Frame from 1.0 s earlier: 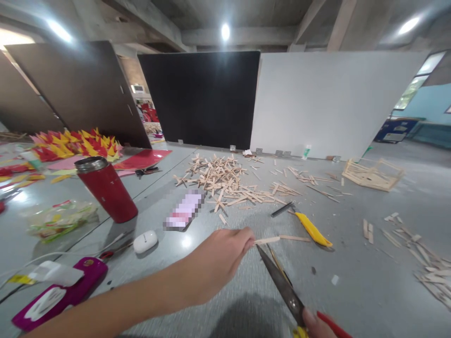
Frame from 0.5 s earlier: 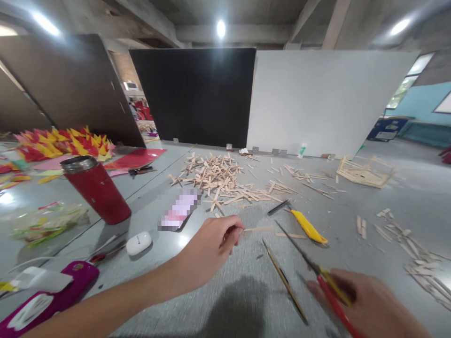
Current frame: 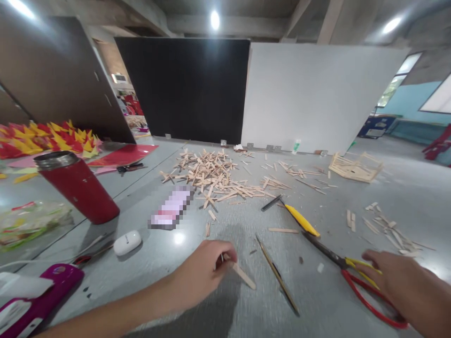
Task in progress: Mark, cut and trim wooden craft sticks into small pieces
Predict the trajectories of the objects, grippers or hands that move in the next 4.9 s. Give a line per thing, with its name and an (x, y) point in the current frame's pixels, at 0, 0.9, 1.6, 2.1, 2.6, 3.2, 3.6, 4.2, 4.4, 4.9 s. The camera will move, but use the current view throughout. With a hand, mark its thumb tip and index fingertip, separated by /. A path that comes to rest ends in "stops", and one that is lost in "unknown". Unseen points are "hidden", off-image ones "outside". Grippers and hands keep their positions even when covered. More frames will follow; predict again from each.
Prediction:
scissors with red and yellow handles: (343, 264) (335, 257) stops
yellow utility knife: (300, 219) (278, 270) (295, 248) (259, 253) (262, 259) (260, 259) (268, 265) stops
wooden craft stick: (242, 273) (245, 267) (248, 262) (251, 263) (255, 268) stops
brass-colored metal strip tool: (278, 275) (278, 275) (296, 244) (292, 242) stops
left hand: (227, 261)/(233, 268) (229, 264)/(242, 266) (226, 255)/(235, 257) (236, 284)/(241, 269) (241, 285)/(244, 271) (235, 285)/(246, 267) (235, 279)/(244, 270) stops
right hand: (354, 257)/(361, 281) (286, 266)/(286, 270) (305, 253)/(292, 241) (273, 257)/(261, 255) (278, 264)/(265, 259) (276, 271)/(265, 261) (303, 281)/(263, 262) (297, 279)/(264, 264) stops

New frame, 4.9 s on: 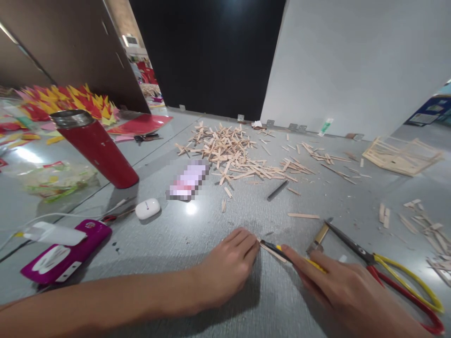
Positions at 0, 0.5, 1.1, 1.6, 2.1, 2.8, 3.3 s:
yellow utility knife: (296, 258) (295, 256) (298, 265) (301, 267) (293, 246) (295, 247) (305, 255)
wooden craft stick: (274, 253) (272, 251) (271, 254) (271, 252) (272, 252) (273, 247) (264, 240)
left hand: (249, 257)/(261, 251) (250, 257)/(256, 251) (250, 259)/(253, 253) (242, 261)/(254, 254) (243, 262)/(259, 257) (242, 252)/(256, 251) (247, 233)/(253, 242)
right hand: (323, 274)/(285, 252) (331, 274)/(283, 249) (333, 281)/(288, 256) (338, 290)/(291, 258) (311, 253)/(283, 249) (301, 251)/(275, 239) (315, 269)/(297, 244)

